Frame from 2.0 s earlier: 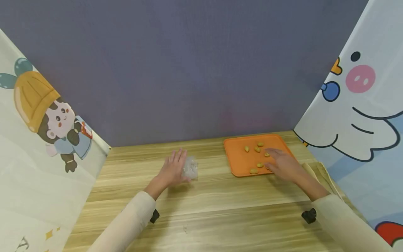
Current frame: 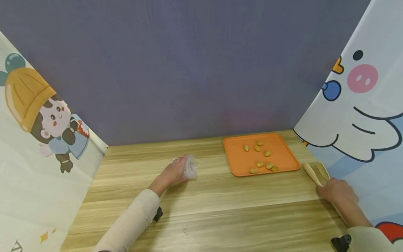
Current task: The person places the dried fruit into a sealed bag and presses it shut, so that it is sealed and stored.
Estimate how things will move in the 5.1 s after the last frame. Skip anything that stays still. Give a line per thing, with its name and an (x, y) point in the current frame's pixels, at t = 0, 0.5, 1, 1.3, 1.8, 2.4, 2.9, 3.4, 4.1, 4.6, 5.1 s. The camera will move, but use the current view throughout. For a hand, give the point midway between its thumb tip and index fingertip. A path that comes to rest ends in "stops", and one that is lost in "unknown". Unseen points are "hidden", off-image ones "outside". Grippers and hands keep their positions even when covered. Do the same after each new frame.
cream-colored tongs: (327, 186) (327, 181) (320, 167) (313, 162) (303, 160) (295, 167) (292, 167) (290, 167) stops
right hand: (330, 191) (331, 185) (320, 164) (311, 158) (298, 158) (288, 168) (284, 170) (283, 171) (283, 170) (283, 169) (283, 166)

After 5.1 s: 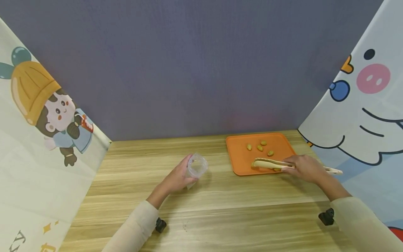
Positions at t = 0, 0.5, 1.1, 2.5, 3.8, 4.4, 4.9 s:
cream-colored tongs: (292, 167) (290, 163) (283, 159) (249, 157) (251, 156) (264, 156) (281, 157)
yellow-brown dried fruit: (254, 165) (251, 159) (243, 156) (209, 160) hidden hidden hidden
left hand: (196, 168) (199, 168) (200, 168) (204, 167) stops
right hand: (286, 168) (283, 164) (275, 159) (241, 159) (243, 158) (256, 157) (272, 158)

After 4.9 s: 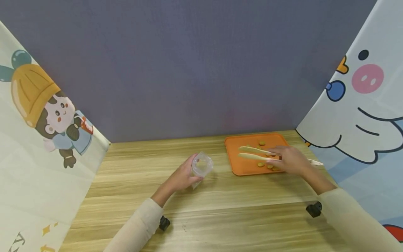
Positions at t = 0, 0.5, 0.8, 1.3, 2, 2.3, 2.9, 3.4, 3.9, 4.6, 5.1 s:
cream-colored tongs: (278, 157) (288, 158) (292, 160) (296, 165) (298, 168) (298, 167) (298, 165) (297, 163) (296, 162) (290, 159) (285, 157)
yellow-brown dried fruit: (261, 165) (261, 165) (261, 165) (261, 165) (261, 165) (260, 164) (260, 163) (258, 162) (257, 160) (252, 156) (245, 155)
right hand: (270, 157) (281, 158) (285, 160) (289, 165) (290, 168) (291, 168) (290, 166) (289, 165) (289, 163) (283, 159) (277, 158)

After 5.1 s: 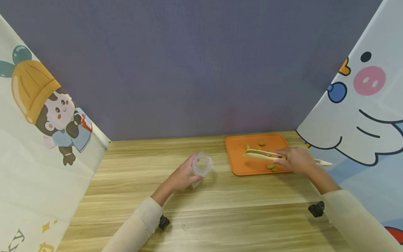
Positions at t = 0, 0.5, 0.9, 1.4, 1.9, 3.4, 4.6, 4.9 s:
cream-colored tongs: (285, 157) (277, 156) (271, 153) (264, 153) (254, 155) (271, 157) (303, 165) (307, 168)
yellow-brown dried fruit: (245, 155) (237, 153) (229, 152) (223, 153) (214, 156) hidden hidden hidden
right hand: (278, 158) (270, 156) (264, 155) (256, 156) (246, 158) (263, 157) (295, 166) (299, 169)

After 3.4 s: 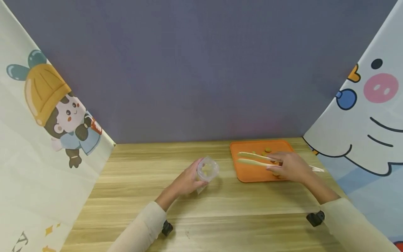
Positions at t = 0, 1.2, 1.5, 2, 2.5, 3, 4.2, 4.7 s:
cream-colored tongs: (278, 163) (311, 172) (315, 176) (318, 180) (318, 180) (316, 178) (315, 175) (313, 173)
right hand: (270, 163) (303, 173) (307, 176) (310, 181) (309, 181) (308, 179) (306, 176) (304, 174)

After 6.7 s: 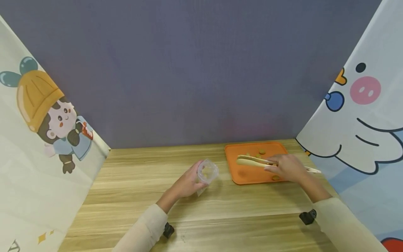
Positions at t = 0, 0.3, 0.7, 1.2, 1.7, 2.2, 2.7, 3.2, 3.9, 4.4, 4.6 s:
cream-colored tongs: (276, 165) (270, 164) (262, 163) (254, 163) (251, 164) (260, 164) (273, 166) (288, 167) (297, 169) (303, 174) (306, 176)
yellow-brown dried fruit: (239, 161) (233, 161) (224, 161) (215, 162) hidden hidden hidden hidden hidden hidden hidden
right hand: (269, 166) (262, 165) (254, 164) (245, 165) (243, 166) (252, 166) (265, 166) (281, 167) (289, 170) (296, 175) (298, 176)

